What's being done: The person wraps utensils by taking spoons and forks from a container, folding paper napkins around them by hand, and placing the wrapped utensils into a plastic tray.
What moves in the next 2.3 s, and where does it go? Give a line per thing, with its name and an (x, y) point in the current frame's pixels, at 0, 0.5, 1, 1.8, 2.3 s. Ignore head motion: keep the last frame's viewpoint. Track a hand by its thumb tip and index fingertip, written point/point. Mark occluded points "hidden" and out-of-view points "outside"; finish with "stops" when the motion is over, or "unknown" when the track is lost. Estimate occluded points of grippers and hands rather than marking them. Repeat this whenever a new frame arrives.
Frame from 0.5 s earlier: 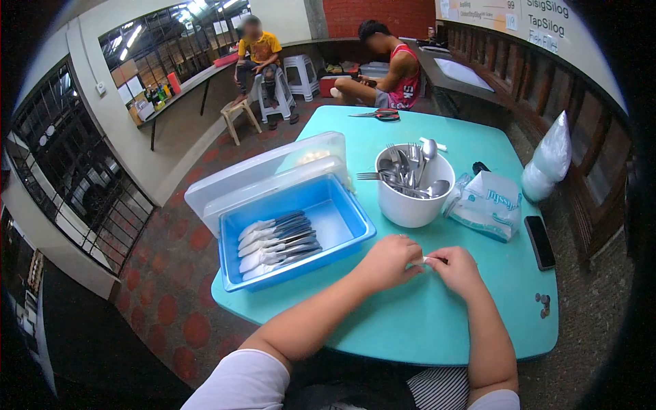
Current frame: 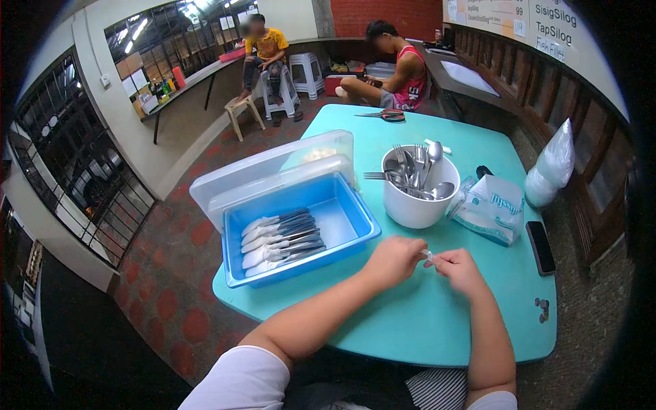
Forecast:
napkin-wrapped spoon and fork: (426, 255) (423, 258) (425, 251) (439, 210) (254, 238)
left hand: (421, 259)/(422, 249) (420, 267)/(420, 254) (423, 258)/(418, 245) (425, 250)/(419, 215) (432, 268)/(435, 247)
right hand: (433, 261)/(428, 266) (434, 264)/(434, 262) (440, 259)/(443, 257) (452, 227)/(448, 225) (271, 235)/(270, 229)

